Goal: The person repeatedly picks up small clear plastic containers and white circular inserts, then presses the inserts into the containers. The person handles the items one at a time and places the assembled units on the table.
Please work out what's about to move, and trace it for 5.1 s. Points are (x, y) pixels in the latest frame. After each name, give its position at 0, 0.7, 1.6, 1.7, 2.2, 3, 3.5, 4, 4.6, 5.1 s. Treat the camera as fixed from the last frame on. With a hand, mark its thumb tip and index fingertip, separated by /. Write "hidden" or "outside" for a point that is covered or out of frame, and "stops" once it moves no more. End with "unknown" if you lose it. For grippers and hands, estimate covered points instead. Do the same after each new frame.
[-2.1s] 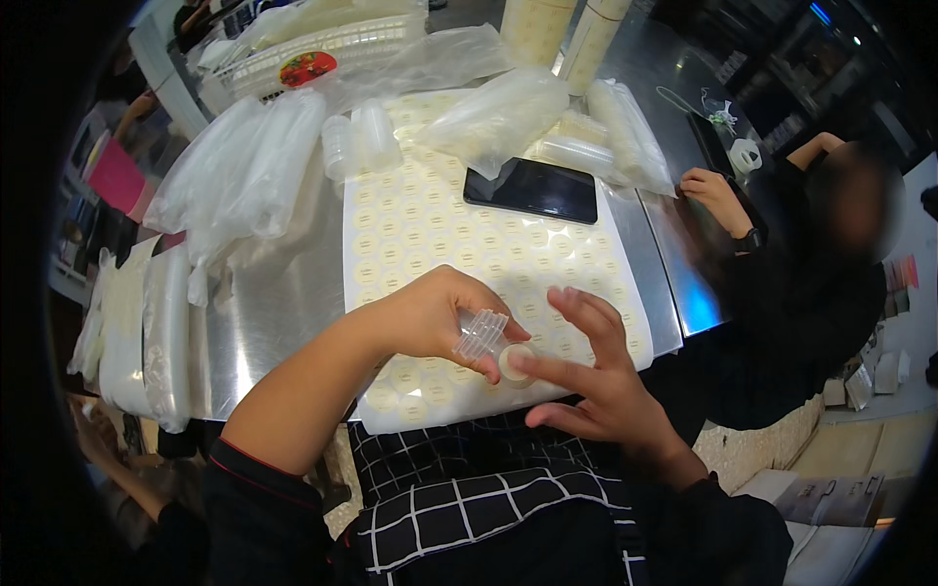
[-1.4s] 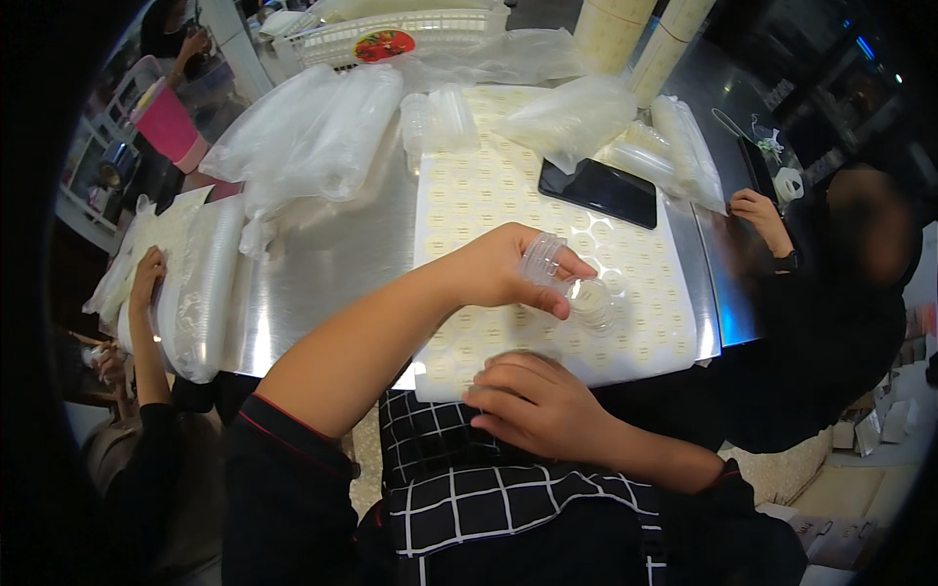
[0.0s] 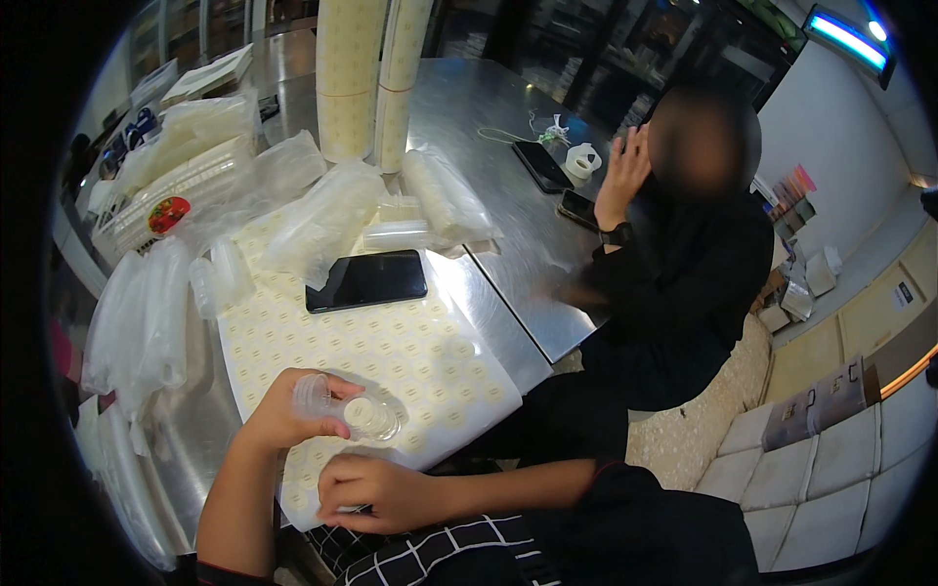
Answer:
stack of small clear plastic lids: (334, 404) (355, 437) (380, 456) (382, 458) (383, 461) (376, 450) (372, 449) (369, 455) (368, 453) (382, 457)
round white sticker insert: (362, 415) (378, 449) hidden hidden hidden hidden hidden hidden hidden hidden
round white sticker insert: hidden hidden (410, 465) (409, 465) (405, 464) (399, 458) (398, 457) (387, 460) (390, 462) (404, 462)
left hand: (351, 443)/(353, 395) (368, 477)/(374, 428) (394, 489)/(395, 451) (395, 489)/(395, 451) (392, 490)/(399, 448) (389, 490)/(398, 441) (385, 489)/(394, 440) (376, 493)/(388, 444) (378, 497)/(390, 447) (394, 494)/(401, 445)
right hand: (336, 530)/(336, 522) (437, 384)/(428, 372) (429, 473)/(411, 470) (427, 475)/(410, 470) (434, 479)/(402, 466) (415, 498)/(381, 454) (432, 482)/(415, 463) (501, 427)/(496, 402) (503, 422)/(503, 411) (505, 404)/(505, 383)

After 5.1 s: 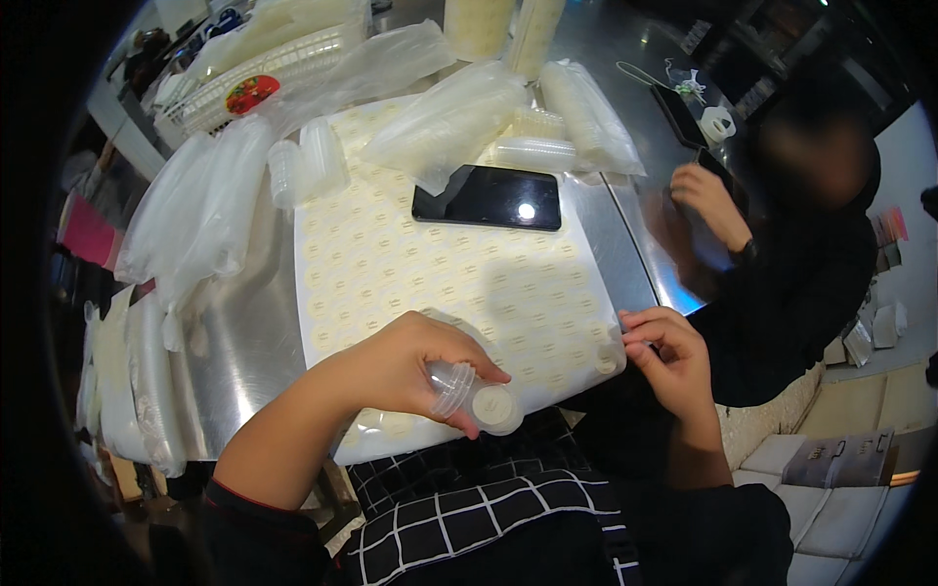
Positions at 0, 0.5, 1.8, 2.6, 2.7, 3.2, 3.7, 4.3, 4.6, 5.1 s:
round white sticker insert: (610, 357) (607, 358) (497, 411) (496, 406) (495, 404) (491, 402) (495, 408) (495, 406) (498, 409) hidden
round white sticker insert: hidden hidden hidden hidden hidden hidden hidden (556, 372) (549, 404) (499, 414)
right hand: (616, 360)/(622, 338) (623, 362)/(619, 345) (523, 446)/(499, 419) (518, 450)/(506, 416) (531, 425)/(526, 395) (558, 396)/(561, 380) (569, 385)/(566, 379) (570, 384)/(571, 373) (563, 413)/(560, 399) (519, 431)/(505, 416)

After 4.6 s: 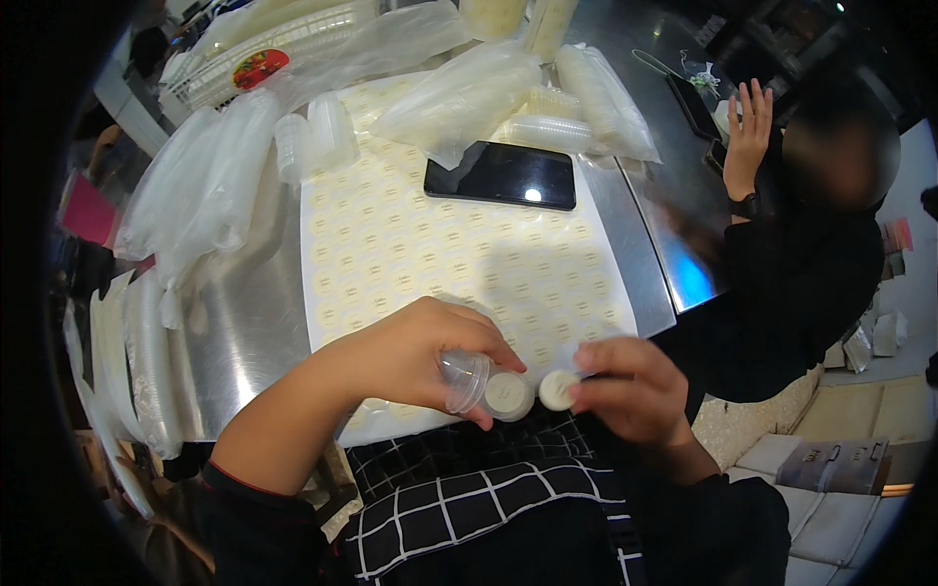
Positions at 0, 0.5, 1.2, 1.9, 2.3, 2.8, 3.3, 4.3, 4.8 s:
stack of small clear plastic lids: (481, 384) (476, 388) (475, 382) (439, 344) (441, 340) (442, 340) (442, 339) (444, 338) (448, 317)
round white sticker insert: (558, 390) (507, 398) (502, 390) (453, 351) (456, 346) (457, 347) (458, 347) (461, 344) (460, 325)
left hand: (483, 432)/(513, 375) (481, 434)/(510, 376) (481, 427)/(511, 376) (443, 398)/(466, 329) (442, 394)/(468, 331) unknown
right hand: (572, 400)/(570, 384) (526, 417)/(513, 400) (507, 453)/(478, 410) (520, 393)/(527, 373) (519, 397)/(524, 375) (518, 394)/(522, 374) (520, 406)/(521, 379) (519, 404)/(521, 377) (548, 370)/(538, 351)

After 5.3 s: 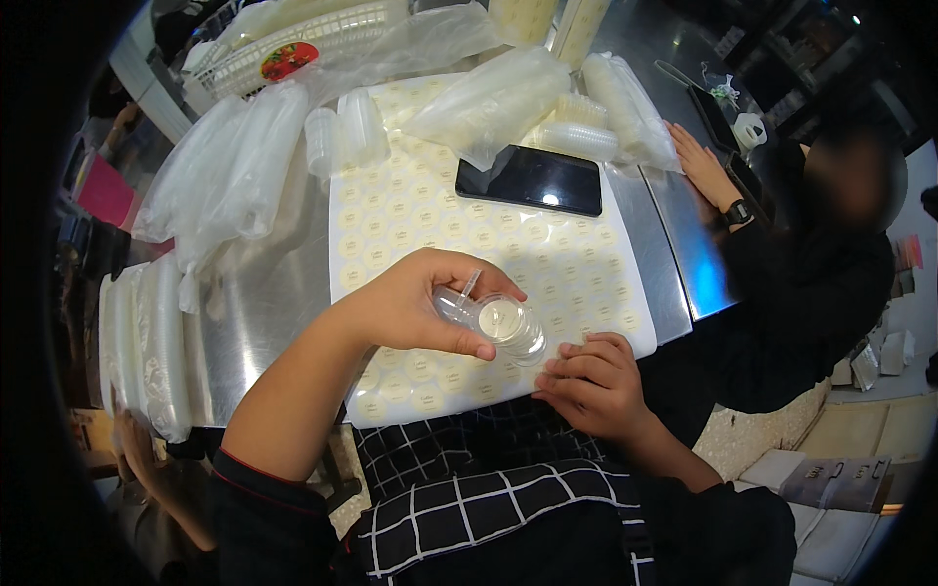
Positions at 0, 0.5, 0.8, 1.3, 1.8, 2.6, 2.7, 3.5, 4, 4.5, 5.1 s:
stack of small clear plastic lids: (485, 316) (484, 325) (488, 341) (494, 366) (494, 363) (499, 347) (500, 313) (492, 296) (500, 346) (502, 368) (483, 332)
round white sticker insert: (500, 319) (501, 331) (509, 354) hidden hidden hidden hidden hidden hidden hidden hidden
round white sticker insert: hidden hidden (612, 330) (518, 375) (511, 373) (519, 353) (518, 313) (509, 293) (519, 356) hidden hidden
round white sticker insert: hidden hidden hidden hidden hidden hidden hidden (490, 393) (550, 383) (522, 378) hidden
left hand: (491, 365)/(494, 318) (493, 377)/(513, 320) (493, 398)/(521, 339) (493, 408)/(528, 358) (494, 406)/(526, 355) (501, 391)/(525, 330) (505, 357)/(521, 295) (505, 335)/(519, 277) (500, 394)/(531, 336) (502, 409)/(538, 361) (499, 390)/(520, 337)
right hand: (540, 398)/(543, 386) (548, 389)/(551, 385) (598, 344)/(602, 333) (534, 394)/(523, 378) (537, 396)/(515, 374) (522, 396)/(528, 365) (513, 428)/(517, 405) (497, 400)/(494, 394) (556, 404)/(555, 391) (540, 394)/(529, 384) (517, 399)/(487, 352)

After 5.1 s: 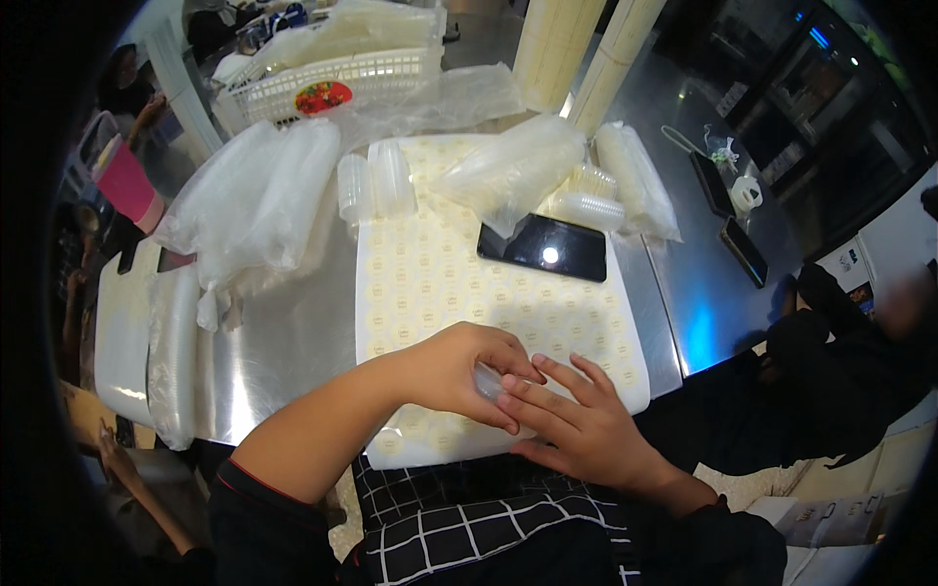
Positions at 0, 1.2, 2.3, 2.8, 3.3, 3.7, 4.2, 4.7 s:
stack of small clear plastic lids: (495, 382) (624, 213) hidden hidden hidden hidden hidden hidden
stack of small clear plastic lids: (391, 179) (391, 179) (391, 187) (424, 177) (462, 284) (487, 317) (449, 273) (445, 266)
left hand: (507, 434)/(528, 388) (504, 344)/(509, 308) (347, 194)/(342, 183) (349, 183)/(347, 173) (496, 297)/(508, 278) (513, 341)/(525, 320) (485, 276)/(494, 263) (479, 266)/(487, 253)
right hand: (522, 443)/(500, 400) (629, 224)/(617, 198) (424, 205)/(417, 198) (456, 200)/(438, 172) (515, 306)/(499, 252) (535, 336)/(513, 287) (480, 459)/(472, 444) (466, 453)/(469, 449)

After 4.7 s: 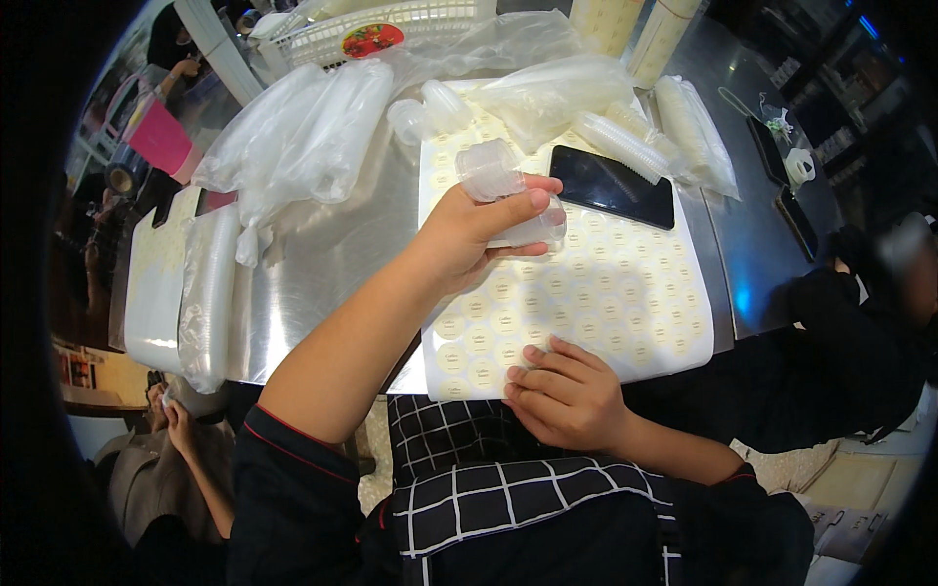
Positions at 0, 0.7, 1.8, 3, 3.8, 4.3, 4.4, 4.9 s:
stack of small clear plastic lids: (509, 193) (510, 195) (495, 204) (481, 203) (548, 246) (544, 247) (544, 243) (557, 237)
left hand: (545, 193)/(551, 186) (545, 197)/(554, 189) (472, 219)/(513, 202) (451, 216)/(488, 194) (528, 277)/(540, 247) (531, 274)/(532, 248) (530, 268)/(531, 249) (528, 270)/(550, 244)
right hand: (513, 397)/(517, 393) (512, 395)/(513, 389) (592, 387)/(587, 352) (503, 374)/(510, 367) (572, 355)/(590, 279) (560, 369)/(567, 290) (559, 368)/(566, 289) (552, 370)/(560, 292)

